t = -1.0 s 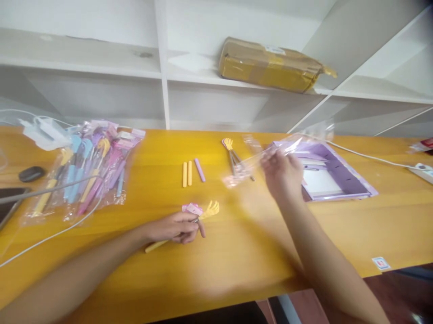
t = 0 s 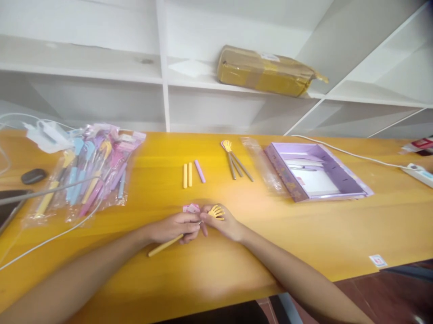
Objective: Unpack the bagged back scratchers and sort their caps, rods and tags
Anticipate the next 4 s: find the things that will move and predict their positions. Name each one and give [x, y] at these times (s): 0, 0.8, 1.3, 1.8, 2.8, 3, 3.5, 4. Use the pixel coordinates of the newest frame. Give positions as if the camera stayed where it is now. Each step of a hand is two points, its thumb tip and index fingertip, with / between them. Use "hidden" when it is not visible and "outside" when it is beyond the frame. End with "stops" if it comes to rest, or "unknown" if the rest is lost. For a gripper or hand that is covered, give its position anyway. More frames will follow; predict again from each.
yellow-claw back scratcher rod: [205, 220] [219, 214] [226, 219] [230, 219] [236, 216] [239, 215] [253, 207] [297, 157]
yellow handle cap: [164, 245] [199, 222] hidden hidden [204, 224] [203, 222] [202, 217] [168, 174]
left hand: [203, 225]/[205, 234] [205, 225]/[205, 237] [210, 229]/[226, 226] unknown
right hand: [201, 214]/[207, 225] [208, 217]/[205, 234] [205, 225]/[218, 241] [210, 222]/[220, 236] [222, 220]/[243, 220] [225, 218]/[244, 219] [240, 206]/[259, 211] [287, 149]/[290, 164]

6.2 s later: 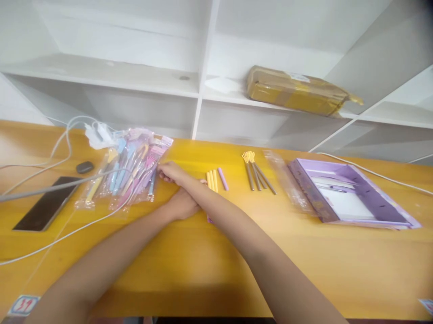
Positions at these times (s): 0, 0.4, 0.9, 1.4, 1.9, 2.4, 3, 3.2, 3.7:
purple-claw back scratcher rod: hidden hidden hidden [171, 153] [206, 212] [205, 231] [203, 233] [200, 222] [201, 220]
purple handle cap: hidden hidden hidden [166, 172] [210, 254] [179, 260] [174, 255] [168, 241] [168, 240]
clear plastic bag: [160, 158] [159, 157] [158, 158] [170, 158] [205, 219] [195, 239] [195, 238] [193, 226] [195, 223]
pink and purple paper tag: [166, 141] [167, 142] [166, 141] [174, 141] [203, 170] [228, 203] [232, 208] [244, 200] [220, 215]
left hand: [205, 198]/[210, 193] [205, 199]/[210, 191] [204, 200]/[211, 188] [207, 201]/[211, 196] [205, 186]/[207, 183] [225, 222]/[230, 212] [224, 227]/[231, 215] [219, 219]/[226, 212] [221, 212]/[220, 214]
right hand: [155, 168]/[161, 176] [154, 160]/[160, 172] [150, 164]/[162, 175] [164, 158]/[169, 167] [205, 229]/[212, 233] [240, 223]/[228, 215] [241, 209]/[240, 213] [252, 200]/[250, 206] [232, 213]/[241, 222]

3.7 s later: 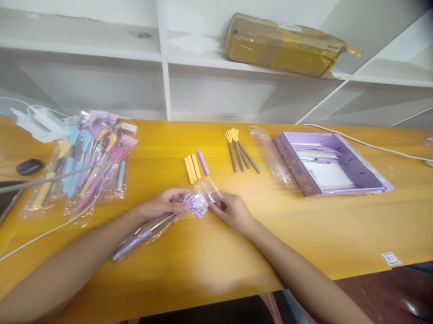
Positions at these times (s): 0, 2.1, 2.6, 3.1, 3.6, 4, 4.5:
purple-claw back scratcher rod: [174, 215] [208, 202] [209, 198] [218, 207] [226, 203] [234, 227] [238, 225]
purple handle cap: [133, 245] [170, 229] [172, 228] [192, 217] [197, 217] [199, 221] [202, 227]
clear plastic bag: [168, 220] [274, 160] [276, 153] stops
left hand: [191, 207]/[195, 206] [196, 220]/[198, 227] [196, 216]/[199, 223] [202, 223]/[201, 231] [203, 218]/[198, 230] [209, 232]/[202, 238] [207, 229]/[202, 236]
right hand: [210, 202]/[221, 210] [271, 126]/[274, 123] [244, 174]/[237, 168] [207, 208]/[211, 223] [212, 210]/[215, 223] [208, 227]/[217, 239] [213, 224]/[229, 232]

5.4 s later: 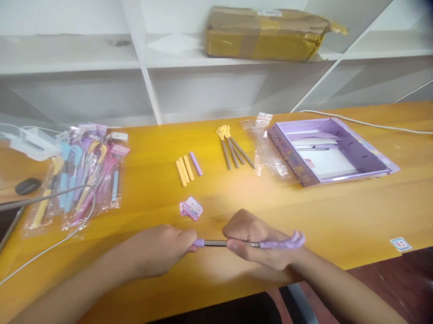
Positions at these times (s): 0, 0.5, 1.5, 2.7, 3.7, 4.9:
purple-claw back scratcher rod: [254, 244] [352, 141] [230, 148] stops
purple handle cap: [197, 243] [160, 178] [177, 171] stops
pink-claw back scratcher rod: hidden hidden [102, 177] hidden [178, 231] [166, 262]
pink handle cap: hidden hidden [79, 214] hidden [144, 259] [127, 272]
clear plastic bag: hidden hidden [97, 186] [102, 176] [168, 237] [168, 262]
pink and purple paper tag: hidden hidden [117, 152] [118, 152] [204, 200] [192, 210]
left hand: [187, 246]/[183, 253] [159, 186]/[162, 180] [177, 180]/[179, 171] [119, 167]/[109, 157] [205, 217]/[204, 206] [172, 282]/[182, 271]
right hand: [228, 247]/[252, 248] [301, 138]/[295, 157] [246, 140]/[251, 142] [257, 144]/[265, 146] [211, 195]/[218, 192] [206, 198]/[203, 200]

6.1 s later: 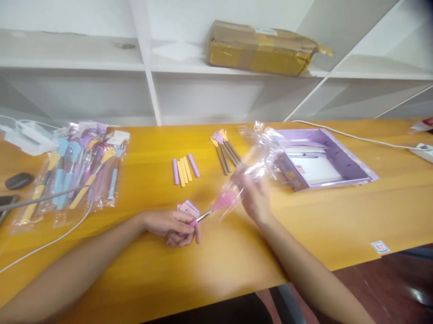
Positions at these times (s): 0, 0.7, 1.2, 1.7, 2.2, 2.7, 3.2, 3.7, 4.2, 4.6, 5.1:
pink handle cap: [188, 227] [179, 234] [180, 234] [180, 234] [180, 233] [182, 232] [181, 232] [182, 231] [184, 232] [190, 220] [197, 222]
clear plastic bag: [247, 171] [259, 160] [261, 157] [253, 153] [252, 153] [256, 148] [252, 145] [256, 152] stops
left hand: [197, 231]/[196, 244] [196, 237]/[197, 244] [196, 237]/[196, 244] [196, 237]/[197, 244] [197, 234]/[195, 244] [197, 233]/[195, 243] [198, 233]/[195, 242] [198, 228]/[195, 240] [200, 225]/[194, 241] [201, 220]/[183, 232] [203, 225]/[186, 237]

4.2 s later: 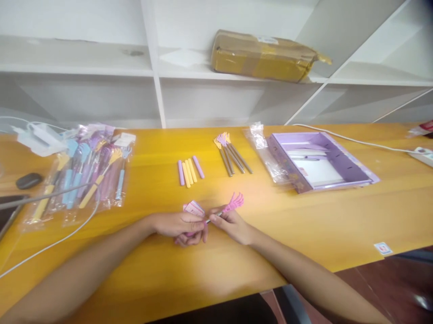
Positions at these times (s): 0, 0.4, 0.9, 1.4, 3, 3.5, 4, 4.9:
pink-claw back scratcher rod: [223, 211] [225, 205] [227, 210] [237, 237] [239, 236] [242, 234] [284, 186] [228, 150]
pink handle cap: [192, 231] [198, 219] [204, 221] [207, 237] [199, 235] [195, 232] [160, 177] [180, 171]
left hand: [208, 224]/[202, 240] [210, 219]/[191, 231] [212, 224]/[194, 236] [214, 242]/[200, 247] [202, 238]/[191, 251] [195, 236]/[188, 247] [162, 180]/[161, 178] [178, 186]/[183, 174]
right hand: [210, 216]/[215, 230] [212, 206]/[224, 221] [209, 219]/[219, 227] [213, 238]/[230, 242] [218, 235]/[232, 243] [222, 232]/[235, 240] [283, 180]/[287, 198] [226, 149]/[232, 150]

